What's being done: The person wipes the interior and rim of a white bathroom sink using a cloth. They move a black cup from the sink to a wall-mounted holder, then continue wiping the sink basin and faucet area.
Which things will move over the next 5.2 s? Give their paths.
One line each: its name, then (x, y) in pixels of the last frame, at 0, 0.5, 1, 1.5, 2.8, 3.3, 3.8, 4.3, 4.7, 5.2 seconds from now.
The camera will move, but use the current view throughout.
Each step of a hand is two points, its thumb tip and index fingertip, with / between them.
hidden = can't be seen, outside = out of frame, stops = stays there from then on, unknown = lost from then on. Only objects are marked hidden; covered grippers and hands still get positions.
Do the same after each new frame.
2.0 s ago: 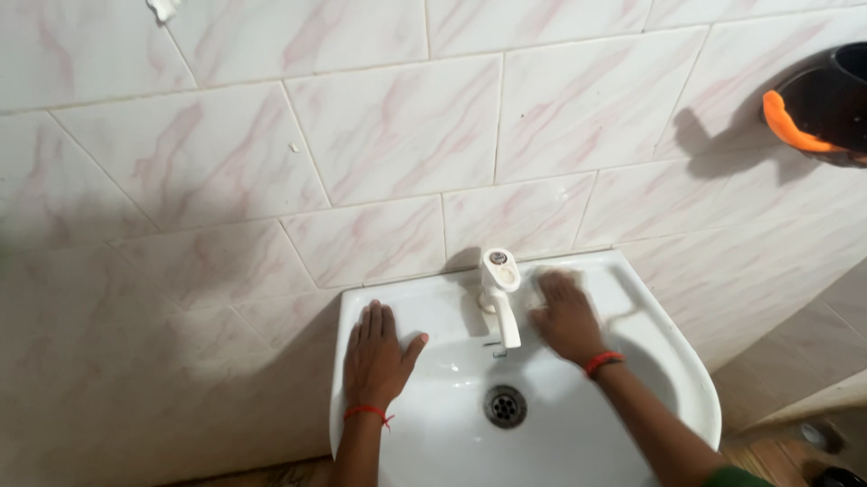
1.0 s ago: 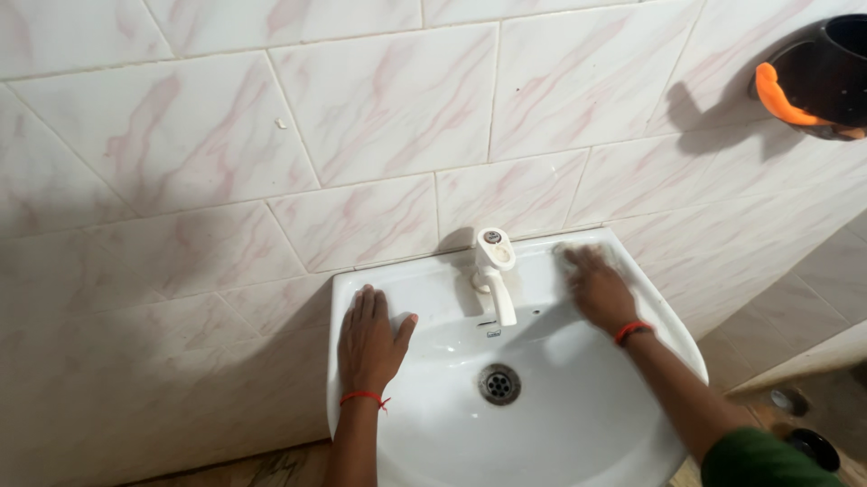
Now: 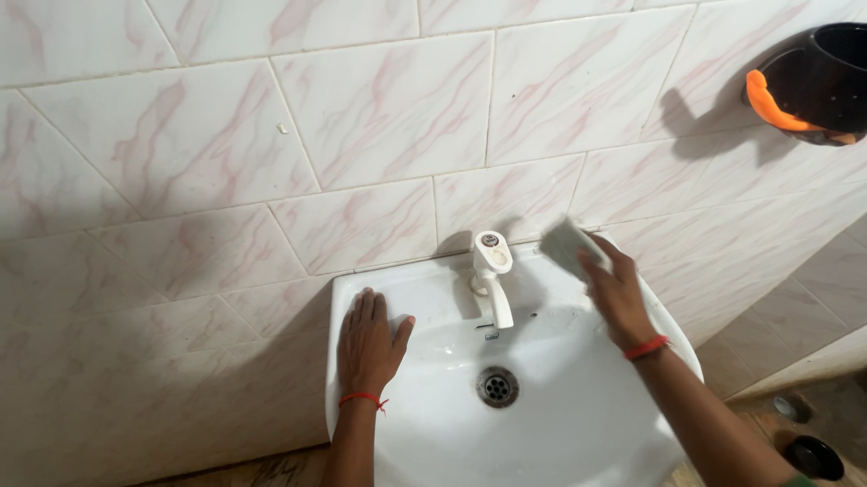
small off-white cloth: (573, 250) (490, 261) (501, 253) (498, 258) (366, 353) (357, 405) (352, 417) (360, 421) (447, 454) (553, 439)
left hand: (410, 317)/(377, 294) (411, 315)/(379, 293) (409, 317)/(381, 295) (407, 314)/(380, 295) (315, 314)/(337, 302) (285, 331)/(334, 309) (289, 329)/(333, 309) (346, 322)/(341, 313) (405, 349)/(367, 316) (416, 364)/(387, 318)
right hand: (582, 257)/(573, 242) (490, 270)/(487, 236) (499, 276)/(498, 252) (497, 268)/(494, 245) (366, 398)/(355, 348) (362, 455)/(349, 399) (354, 463)/(346, 400) (346, 465)/(363, 392) (447, 476)/(456, 438) (551, 469)/(552, 431)

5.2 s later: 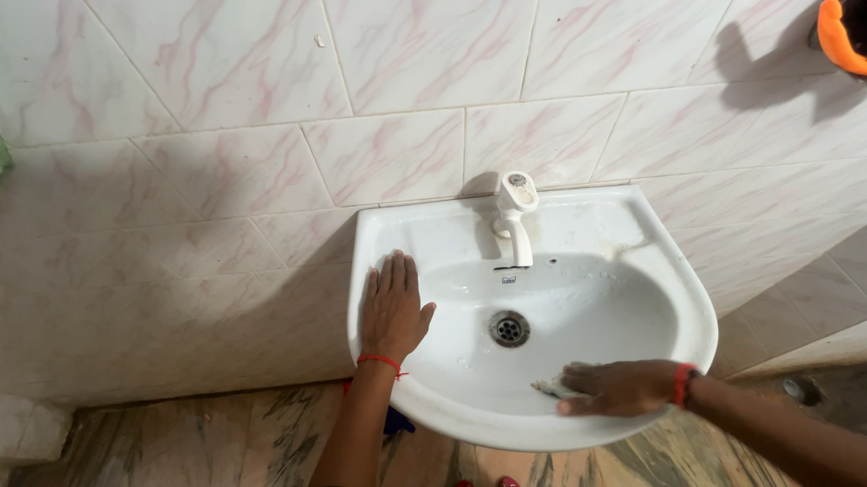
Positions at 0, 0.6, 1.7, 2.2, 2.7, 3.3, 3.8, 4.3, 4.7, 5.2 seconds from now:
small off-white cloth: (562, 386) (586, 358) (499, 383) (437, 366) (508, 321) (459, 388) (506, 389) (558, 353) (586, 307) (557, 337)
left hand: (432, 306)/(407, 258) (429, 286)/(398, 244) (431, 288)/(402, 241) (435, 281)/(400, 241) stops
right hand: (559, 410)/(561, 380) (573, 391)/(567, 357) (510, 398)/(500, 367) (446, 390)/(439, 359) (517, 348)/(499, 312) (494, 413)/(476, 388) (516, 412)/(507, 385) (545, 395)/(540, 357) (581, 350)/(577, 302) (564, 375)/(552, 337)

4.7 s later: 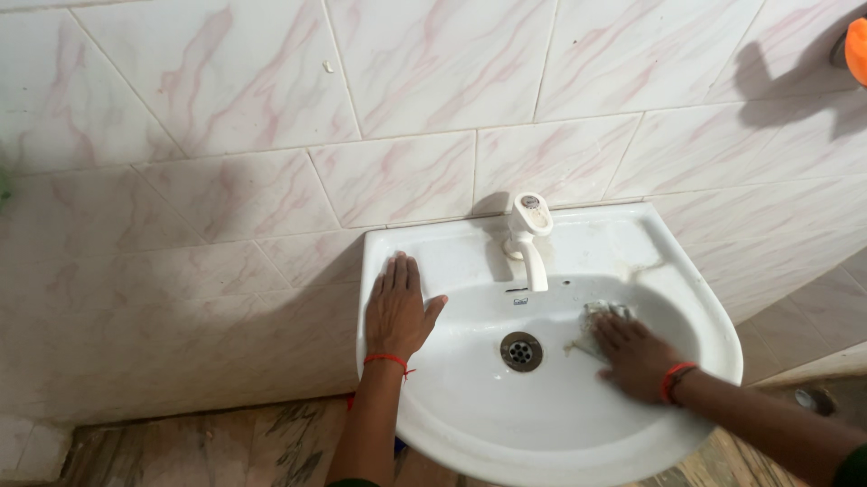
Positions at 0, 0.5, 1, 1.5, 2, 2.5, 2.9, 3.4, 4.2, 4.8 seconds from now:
small off-white cloth: (601, 326) (572, 358) (451, 371) (577, 326) (434, 387) (606, 337) (508, 409) (589, 324) (395, 336) (417, 260)
left hand: (445, 297)/(408, 257) (445, 298)/(407, 258) (447, 295)/(407, 257) (445, 294)/(409, 257) (444, 292)/(408, 257) (442, 292)/(406, 257) (442, 288)/(406, 254) (444, 291)/(408, 256) (367, 249)/(396, 244) (392, 275)/(378, 265)
right hand: (597, 371)/(591, 321) (581, 398)/(566, 357) (456, 408)/(443, 368) (591, 361)/(571, 325) (448, 426)/(437, 384) (626, 363)/(609, 327) (522, 441)/(500, 408) (609, 355)/(584, 322) (387, 396)/(374, 348) (427, 277)/(427, 244)

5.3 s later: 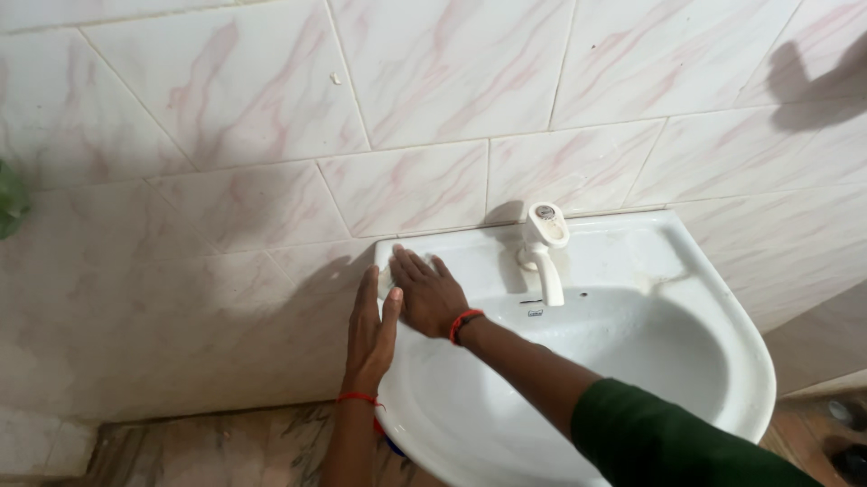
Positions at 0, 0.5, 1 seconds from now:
small off-white cloth: (397, 271) (399, 281) (384, 307)
left hand: (393, 287)/(369, 265) (376, 281)/(365, 264) (352, 281)/(363, 269)
right hand: (392, 298)/(392, 255) (390, 306)/(391, 269) (384, 336)/(384, 292)

